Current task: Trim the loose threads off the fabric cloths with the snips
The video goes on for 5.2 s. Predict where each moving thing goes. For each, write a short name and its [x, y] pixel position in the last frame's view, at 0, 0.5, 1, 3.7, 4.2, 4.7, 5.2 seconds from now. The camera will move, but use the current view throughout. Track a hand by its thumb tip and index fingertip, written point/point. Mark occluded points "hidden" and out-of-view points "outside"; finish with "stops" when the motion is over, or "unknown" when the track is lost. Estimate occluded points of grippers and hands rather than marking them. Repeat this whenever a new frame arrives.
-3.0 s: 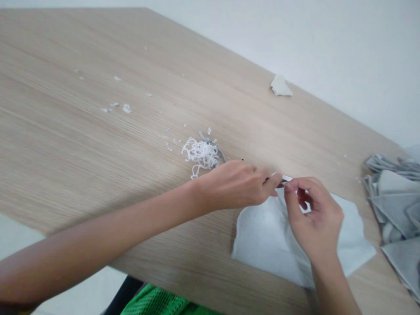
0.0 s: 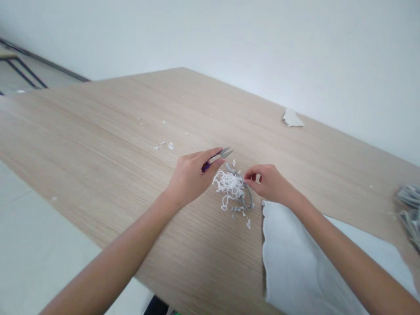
purple-handled thread snips: [217, 158] [221, 164] [220, 162] hidden [383, 236] [378, 207] hidden
light grey cloth: [318, 264] [318, 264] [318, 264] [358, 269] [346, 267] [355, 267] [353, 275]
right hand: [248, 181]/[244, 184] [238, 187]/[237, 189] [245, 178]/[238, 177] outside/[369, 301] outside/[415, 314] outside outside/[397, 287]

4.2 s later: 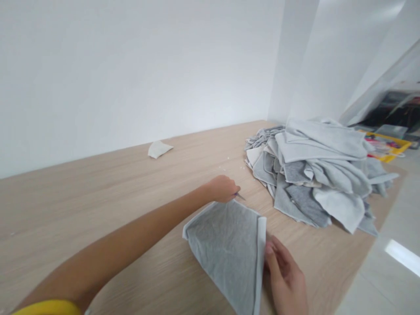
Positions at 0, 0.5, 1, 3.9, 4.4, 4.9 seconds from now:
purple-handled thread snips: [239, 195] [212, 187] hidden hidden hidden hidden
light grey cloth: [230, 249] [226, 248] [224, 261] hidden hidden hidden
cream white cloth: [158, 150] [158, 150] [158, 150] [157, 150] [170, 163] [171, 205]
left hand: [235, 198]/[235, 191] [217, 198]/[215, 193] [200, 234]/[198, 227] unknown
right hand: [267, 250]/[267, 238] [249, 266]/[265, 235] [238, 256]/[245, 236] [156, 159]/[158, 155] [168, 146]/[172, 146] [151, 166]/[159, 169]

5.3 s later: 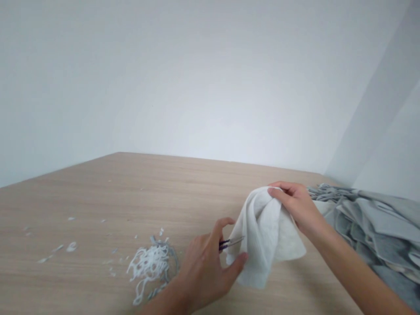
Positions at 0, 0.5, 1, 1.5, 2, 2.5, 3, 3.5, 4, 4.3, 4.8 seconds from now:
purple-handled thread snips: [230, 243] [219, 226] [219, 228] [230, 220] [225, 195] [223, 185] [238, 206] [245, 200] [255, 224] [236, 262] [219, 306]
cream white cloth: [266, 234] [266, 231] [262, 254] [228, 245] [227, 241] [233, 250] [239, 248] [256, 236] [261, 255] [265, 275] [264, 289]
left hand: [242, 256]/[233, 225] [236, 238]/[216, 200] [232, 231]/[215, 242] [230, 221]/[219, 230] [231, 196]/[219, 205] [227, 187]/[220, 191] [237, 205]/[230, 206] [248, 200]/[240, 200] [256, 225]/[251, 222] [238, 259]/[240, 255] outside/[257, 297]
right hand: [267, 191]/[265, 193] [267, 194]/[266, 194] [275, 206]/[272, 209] [270, 223]/[261, 224] [255, 242]/[253, 240] [287, 264]/[278, 265] [250, 281]/[245, 262] [298, 263]/[283, 251] [250, 292]/[243, 291] [274, 308]/[248, 305] outside

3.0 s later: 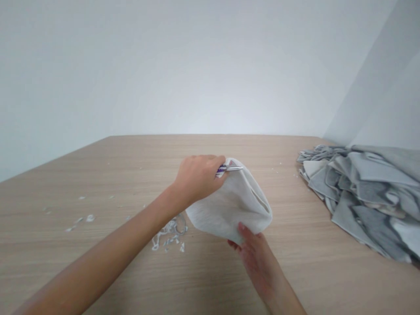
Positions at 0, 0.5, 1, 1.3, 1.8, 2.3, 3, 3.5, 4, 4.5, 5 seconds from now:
purple-handled thread snips: [227, 169] [236, 163] [247, 184] [231, 215] [215, 244] [233, 272] [234, 307] [238, 307] [234, 269] [236, 248] [238, 250]
cream white cloth: [233, 204] [249, 194] [253, 208] [257, 222] [255, 230] [251, 230] [249, 233] [249, 230] [248, 229] [249, 225] [249, 224]
left hand: [225, 168]/[220, 170] [238, 163]/[231, 165] [248, 184]/[243, 183] [233, 212]/[235, 210] [224, 256]/[247, 235] [228, 266]/[244, 263] [226, 290]/[242, 281] [234, 281]/[232, 285] [231, 274]/[239, 275] [235, 250]/[243, 238] [243, 250]/[246, 253]
right hand: [240, 225]/[237, 213] [282, 209]/[270, 202] [241, 233]/[236, 233] [260, 240]/[241, 241] [254, 258]/[234, 256] [251, 269]/[233, 270] [265, 302]/[250, 280] [257, 282]/[248, 282] [252, 273]/[243, 274] [250, 255]/[252, 262] [250, 258]/[250, 264]

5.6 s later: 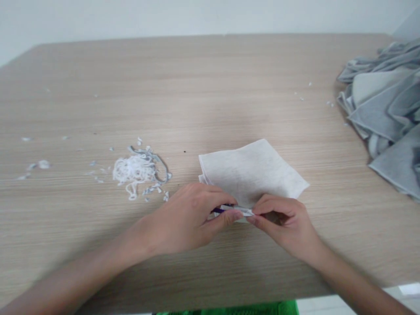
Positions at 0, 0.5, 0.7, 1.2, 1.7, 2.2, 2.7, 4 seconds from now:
purple-handled thread snips: [231, 210] [233, 211] [234, 212] [235, 212] [242, 212] [236, 213] [198, 212] [197, 251]
cream white cloth: [253, 175] [252, 175] [252, 175] [251, 174] [250, 175] [249, 176] [243, 193] [243, 193]
left hand: [241, 215]/[238, 215] [242, 215]/[241, 213] [241, 215]/[242, 213] [240, 214]/[241, 212] [243, 216]/[244, 219] [232, 206]/[223, 225] [198, 219]/[208, 219] [199, 263]/[206, 262]
right hand: [249, 219]/[250, 223] [248, 219]/[252, 223] [248, 218]/[253, 223] [249, 219]/[253, 223] [250, 217]/[254, 221] [248, 218]/[251, 222] [311, 243]/[306, 233] [198, 161]/[196, 166]

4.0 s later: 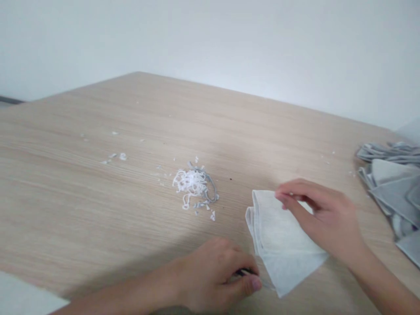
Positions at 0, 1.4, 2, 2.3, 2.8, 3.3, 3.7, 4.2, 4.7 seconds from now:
purple-handled thread snips: [251, 276] [251, 276] [242, 216] [236, 221] [242, 232] [276, 244] [277, 239] stops
left hand: [258, 287]/[257, 292] [260, 289]/[256, 289] [238, 213]/[252, 228] [250, 239]/[251, 230] [248, 243]/[253, 244] [272, 249]/[275, 236] [275, 244]/[276, 225] [277, 247]/[277, 230] [277, 249]/[279, 233]
right hand: [280, 197]/[276, 200] [194, 183]/[198, 183] [299, 212]/[294, 205] [270, 267]/[264, 245] [275, 254]/[268, 253] [286, 247]/[283, 248] [286, 244]/[286, 249] stops

